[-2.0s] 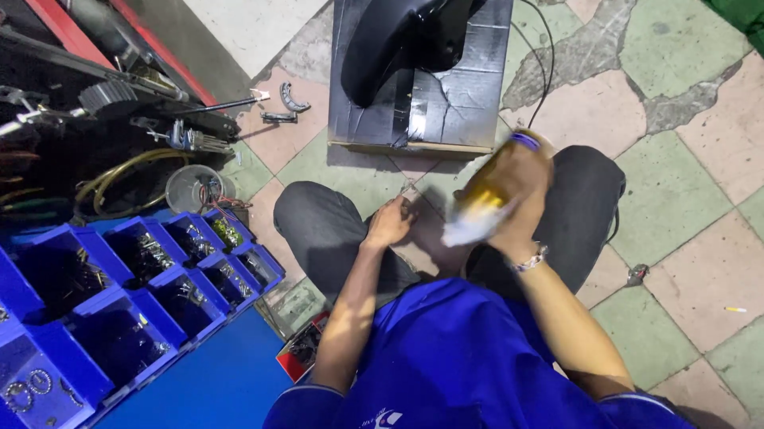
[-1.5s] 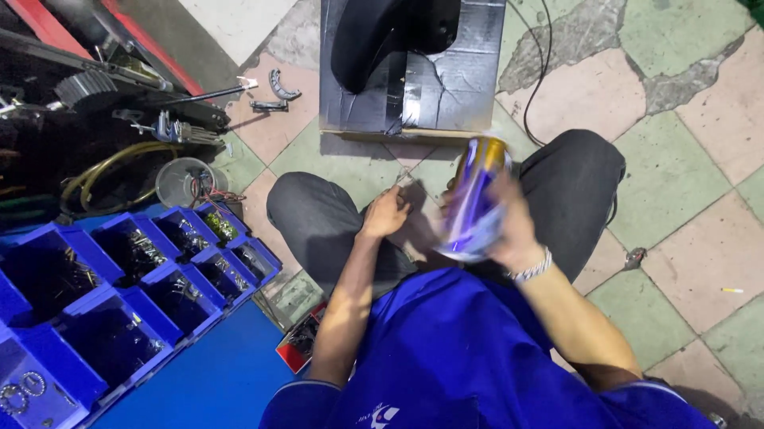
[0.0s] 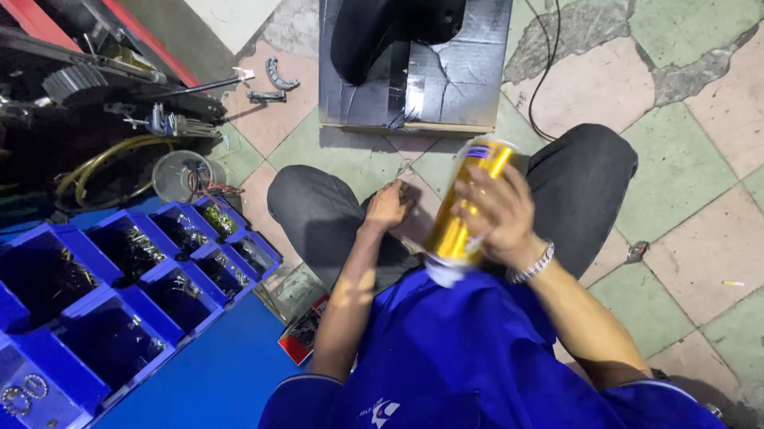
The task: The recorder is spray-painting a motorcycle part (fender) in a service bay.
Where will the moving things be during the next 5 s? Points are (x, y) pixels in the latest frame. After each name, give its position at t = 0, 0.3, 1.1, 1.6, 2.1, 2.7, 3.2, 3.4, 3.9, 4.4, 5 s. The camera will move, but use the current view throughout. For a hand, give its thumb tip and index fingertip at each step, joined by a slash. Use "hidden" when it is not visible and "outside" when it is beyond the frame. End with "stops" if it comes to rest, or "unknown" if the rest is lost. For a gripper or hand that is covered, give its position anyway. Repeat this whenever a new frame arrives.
gold and blue spray paint can: (470, 209) (476, 209) (531, 224) (534, 188) (524, 195) (510, 202) (542, 172) (496, 217) (521, 188) (527, 175) (505, 188)
right hand: (501, 191)/(485, 163) (470, 223)/(505, 170) (512, 215)/(530, 179) (487, 188)/(538, 147) (473, 225)/(488, 192) (507, 191)/(508, 173) (557, 173)/(530, 150) (551, 194)/(518, 166) (482, 195)/(529, 156) (477, 198)/(518, 158) (485, 178)/(476, 178)

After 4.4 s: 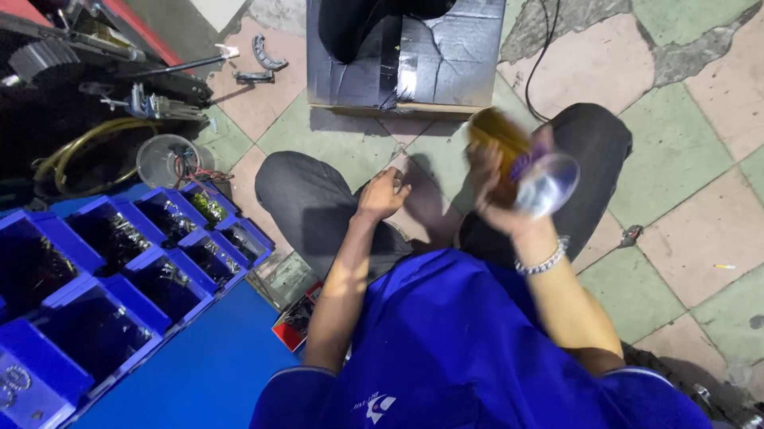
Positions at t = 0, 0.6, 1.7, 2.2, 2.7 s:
gold and blue spray paint can: (519, 161) (497, 174) (532, 145) (479, 185) (425, 193)
left hand: (408, 190)/(397, 180) (406, 190)/(395, 180) (408, 190)/(397, 177) (405, 193)/(397, 178) (401, 171)/(416, 163)
right hand: (468, 185)/(511, 142) (477, 164)/(467, 163) (494, 171)/(507, 162) (518, 176)/(494, 152) (437, 189)/(427, 175)

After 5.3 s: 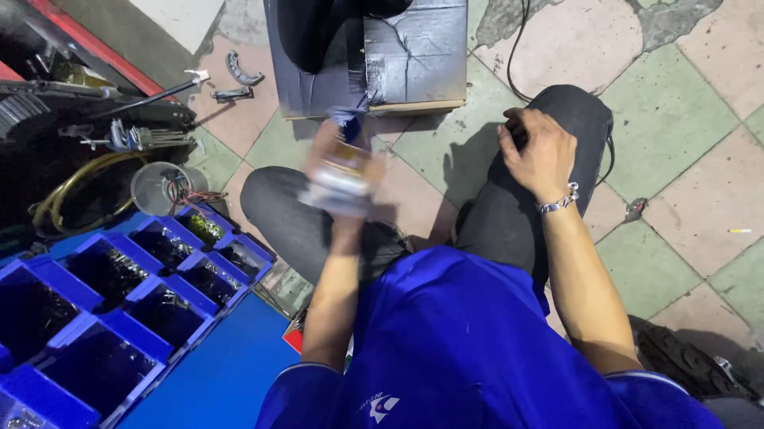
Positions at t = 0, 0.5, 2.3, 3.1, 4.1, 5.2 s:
gold and blue spray paint can: (343, 167) (381, 153) (342, 154) (345, 122) (392, 171) (328, 115)
left hand: (374, 161)/(370, 155) (399, 165)/(370, 135) (362, 153)/(342, 137) (371, 129)/(322, 101) (370, 157)/(371, 152) (385, 157)/(372, 127)

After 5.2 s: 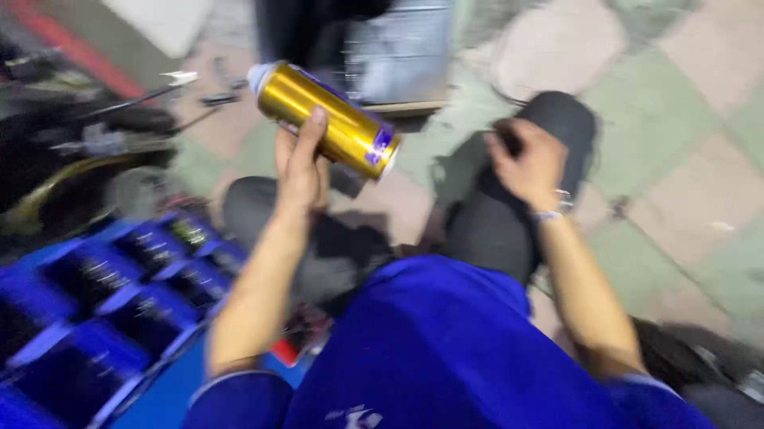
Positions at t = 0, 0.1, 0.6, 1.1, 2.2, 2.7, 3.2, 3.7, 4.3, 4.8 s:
gold and blue spray paint can: (326, 119) (407, 179) (468, 177) (495, 197) (484, 192) (447, 186) (530, 68) (482, 152) (543, 69) (547, 43)
left hand: (381, 163)/(370, 132) (403, 171)/(395, 150) (358, 175)/(354, 164) (359, 174)/(351, 159) (380, 187)/(377, 172) (435, 246)/(461, 218) (480, 213)/(439, 160) (378, 199)/(369, 159) (366, 243)/(344, 216) (370, 236)/(348, 208)
right hand: (493, 138)/(498, 131) (474, 153)/(476, 136) (451, 204)/(458, 157) (512, 216)/(499, 151) (471, 211)/(463, 170) (429, 194)/(486, 98) (495, 106)/(529, 53) (464, 161)/(502, 93) (506, 81)/(530, 50) (514, 41)/(554, 14)

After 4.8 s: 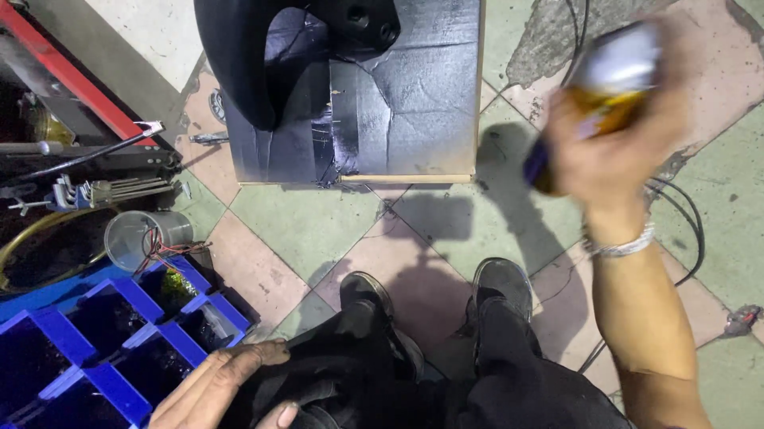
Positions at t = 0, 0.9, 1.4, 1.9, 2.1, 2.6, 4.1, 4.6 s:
gold and blue spray paint can: (597, 107) (582, 88) (610, 46) (586, 45) (501, 101) (384, 135) (573, 184) (587, 35)
paint-covered cardboard box: (349, 88) (349, 88) (349, 88) (349, 88) (349, 88) (349, 88) (361, 118) (335, 103)
black motorcycle fender: (275, 36) (275, 36) (275, 36) (275, 36) (275, 36) (275, 36) (320, 103) (325, 93)
left hand: (300, 397)/(273, 350) (297, 413)/(277, 361) (248, 325)/(228, 286) (262, 275)/(242, 242) (285, 251)/(265, 231) (325, 290)/(312, 270) (360, 261)/(350, 247) (440, 226)/(404, 218)
right hand: (538, 100)/(609, 61) (555, 45)/outside outside outside (497, 97)/(565, 41) (374, 141)/(372, 96) (557, 172)/(613, 103) (576, 17)/outside

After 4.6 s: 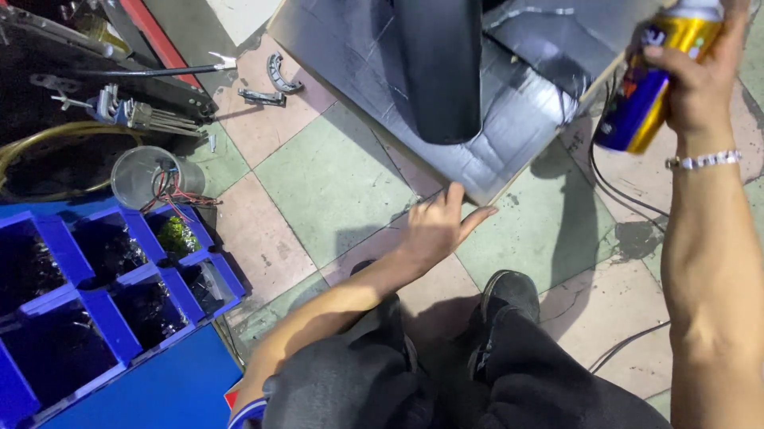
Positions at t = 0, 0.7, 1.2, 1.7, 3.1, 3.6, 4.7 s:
gold and blue spray paint can: (654, 77) (613, 220) (551, 236) (512, 237) (630, 140) (602, 206) (631, 160)
paint-covered cardboard box: (460, 66) (464, 78) (464, 78) (464, 78) (479, 76) (472, 78) (465, 76)
black motorcycle fender: (442, 60) (474, 70) (474, 70) (474, 70) (496, 36) (491, 37) (474, 31)
left hand: (493, 214)/(458, 202) (479, 262)/(471, 244) (471, 279)/(468, 257) (465, 282)/(464, 271) (382, 160)/(343, 150) (413, 219)/(392, 197) (348, 153)/(322, 132)
right hand: (651, 59)/outside (582, 209)/(668, 183) (518, 228)/(559, 201) (475, 243)/(514, 212) (625, 125)/(692, 78) (576, 187)/(656, 175) (628, 139)/(712, 109)

